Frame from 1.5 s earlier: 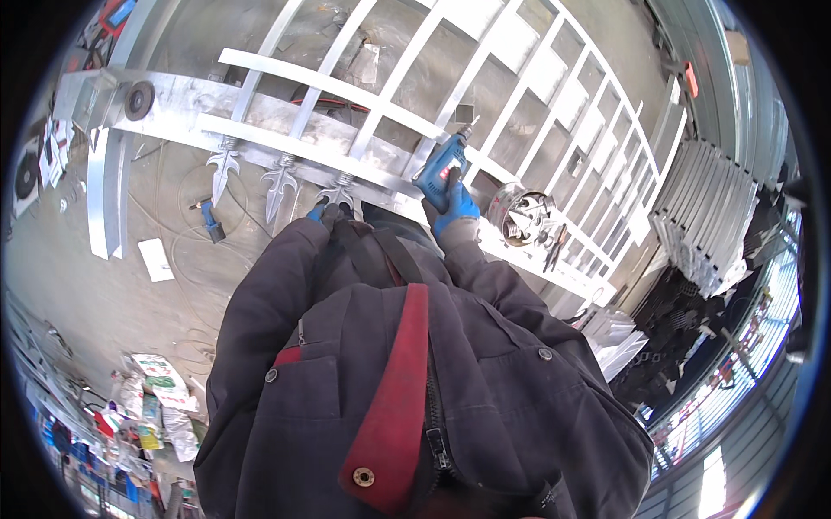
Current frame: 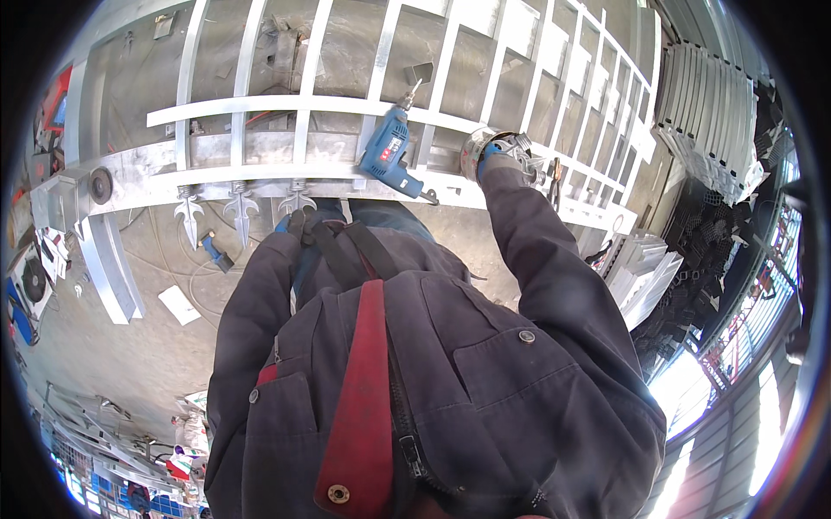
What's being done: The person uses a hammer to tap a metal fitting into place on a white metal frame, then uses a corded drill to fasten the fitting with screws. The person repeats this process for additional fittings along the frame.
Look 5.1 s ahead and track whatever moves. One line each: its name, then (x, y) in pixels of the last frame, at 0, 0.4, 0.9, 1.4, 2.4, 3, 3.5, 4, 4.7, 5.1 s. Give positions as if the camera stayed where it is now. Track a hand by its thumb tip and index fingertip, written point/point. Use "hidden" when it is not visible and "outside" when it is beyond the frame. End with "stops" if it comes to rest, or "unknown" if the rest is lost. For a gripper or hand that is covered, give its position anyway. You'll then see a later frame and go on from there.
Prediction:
left hand: (300, 207)/(305, 214) (300, 209)/(307, 216) (304, 207)/(313, 218) (304, 206)/(312, 216) (320, 198)/(318, 196) (325, 197)/(328, 203) (326, 199)/(325, 204) (325, 201)/(325, 204) (293, 223)/(286, 219) (286, 263)/(280, 258)
right hand: (482, 155)/(489, 142) (481, 151)/(486, 138) (488, 157)/(490, 144) (500, 150)/(502, 144) (318, 179)/(326, 167) (315, 183)/(319, 176) (311, 180)/(308, 173) (361, 121)/(362, 115) (497, 177)/(498, 173) (508, 185)/(505, 189)

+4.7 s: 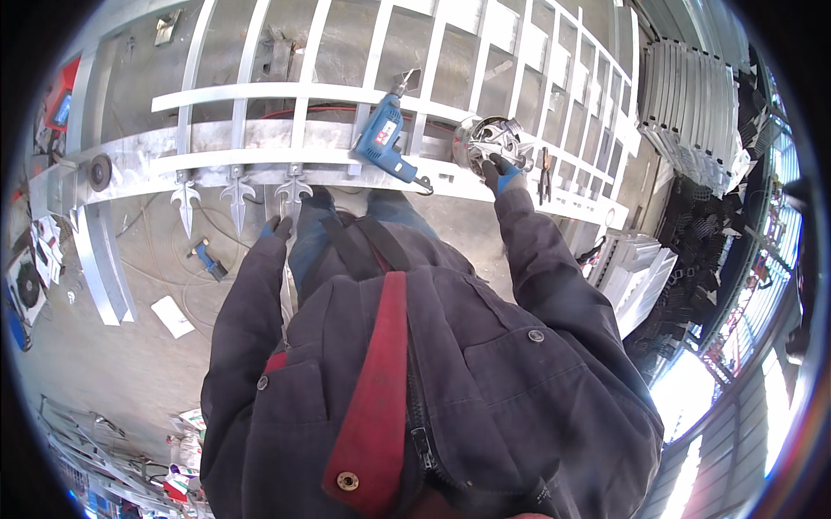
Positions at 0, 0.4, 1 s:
left hand: (288, 219)/(281, 217) (281, 260)/(275, 256) (328, 239)/(321, 240)
right hand: (489, 163)/(490, 161) (499, 174)/(496, 181) (483, 159)/(475, 165)

